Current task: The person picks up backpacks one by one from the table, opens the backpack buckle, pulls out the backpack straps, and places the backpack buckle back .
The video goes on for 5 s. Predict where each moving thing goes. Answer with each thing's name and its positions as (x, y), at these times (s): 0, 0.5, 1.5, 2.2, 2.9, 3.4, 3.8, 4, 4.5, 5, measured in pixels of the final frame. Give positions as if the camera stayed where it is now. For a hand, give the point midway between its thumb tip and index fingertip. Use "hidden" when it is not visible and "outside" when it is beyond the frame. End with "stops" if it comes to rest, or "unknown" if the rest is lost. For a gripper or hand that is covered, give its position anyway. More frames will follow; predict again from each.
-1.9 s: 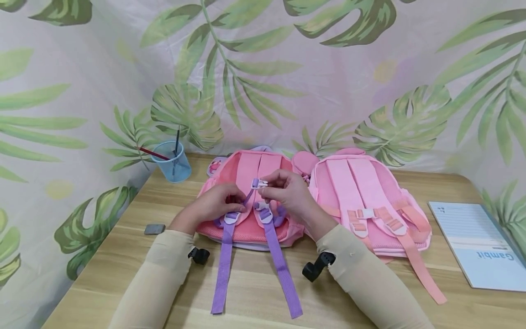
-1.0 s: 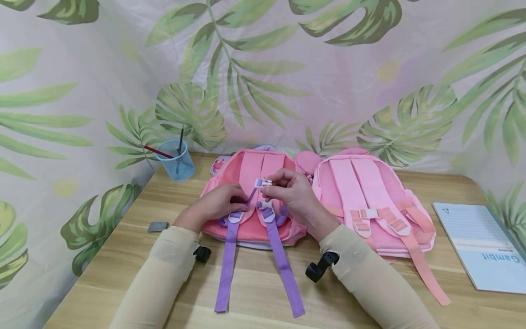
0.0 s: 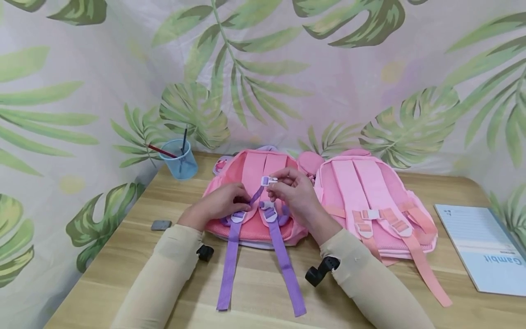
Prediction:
purple chest strap with white buckle: (260, 189) (261, 190) (270, 193) (278, 200) (278, 203) stops
left hand: (243, 206) (243, 206) (243, 206) (243, 205) (243, 204) (243, 204) (242, 202) (242, 198) (267, 192) (314, 200)
right hand: (261, 180) (262, 180) (274, 183) (288, 199) (292, 206) (292, 206) (291, 206) (293, 204) (316, 200) (350, 204)

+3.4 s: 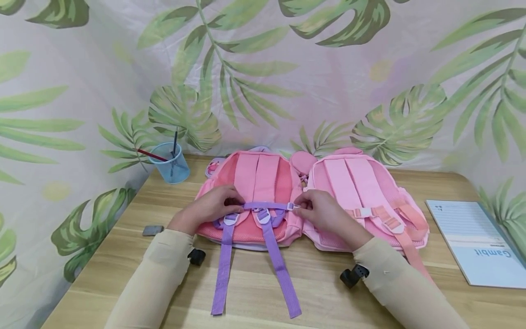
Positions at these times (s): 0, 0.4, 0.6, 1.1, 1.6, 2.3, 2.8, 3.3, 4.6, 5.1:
peach strap with white buckle socket: (367, 212) (367, 212) (367, 212) hidden hidden (367, 211) (367, 213) (369, 213) (377, 205) (382, 200)
left hand: (236, 207) (235, 204) (235, 200) (259, 194) (306, 200) (340, 209) (345, 213) stops
right hand: (285, 207) (284, 207) (286, 205) (308, 200) (342, 203) (357, 211) (356, 212) (356, 210) (362, 205) (366, 203)

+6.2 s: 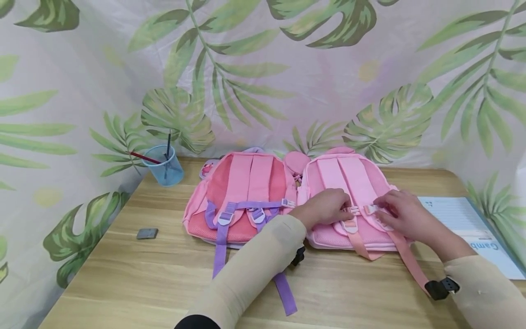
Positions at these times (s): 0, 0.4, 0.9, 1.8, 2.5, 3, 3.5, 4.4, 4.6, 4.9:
peach chest strap with white buckle prong: (353, 210) (354, 209) (354, 208) (355, 201) (354, 195) (353, 194) stops
left hand: (339, 213) (340, 211) (340, 211) (342, 202) (339, 196) stops
right hand: (363, 210) (363, 209) (363, 210) (353, 206) (347, 205) (347, 203) (351, 197) stops

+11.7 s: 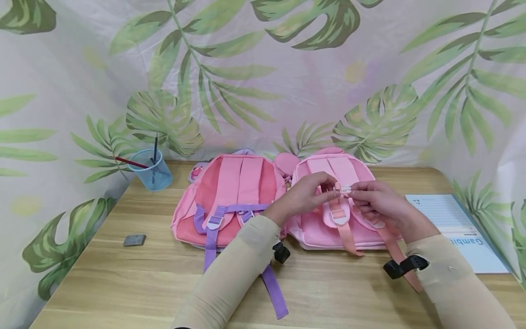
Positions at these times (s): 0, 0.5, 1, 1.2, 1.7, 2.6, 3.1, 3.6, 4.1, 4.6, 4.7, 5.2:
left hand: (328, 192) (329, 194) (329, 201) (331, 202) (330, 205) (327, 207) (331, 195) (338, 193) (334, 192) stops
right hand: (338, 195) (337, 191) (338, 192) (340, 191) (342, 190) (347, 185) (344, 185) (343, 191) (347, 196) (345, 196) stops

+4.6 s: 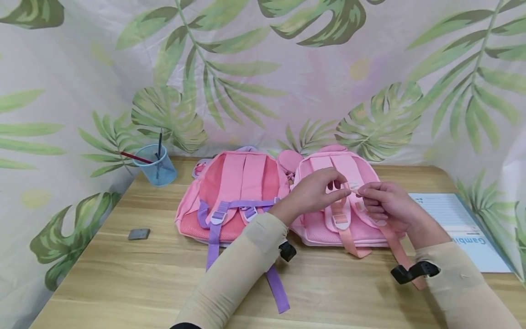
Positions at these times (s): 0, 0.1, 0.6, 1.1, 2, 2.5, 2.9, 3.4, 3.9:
left hand: (336, 189) (336, 189) (336, 191) (335, 191) (337, 194) (333, 204) (332, 207) stops
right hand: (348, 193) (346, 193) (344, 193) (344, 194) (343, 191) (345, 190) (345, 189) (348, 187) (351, 182)

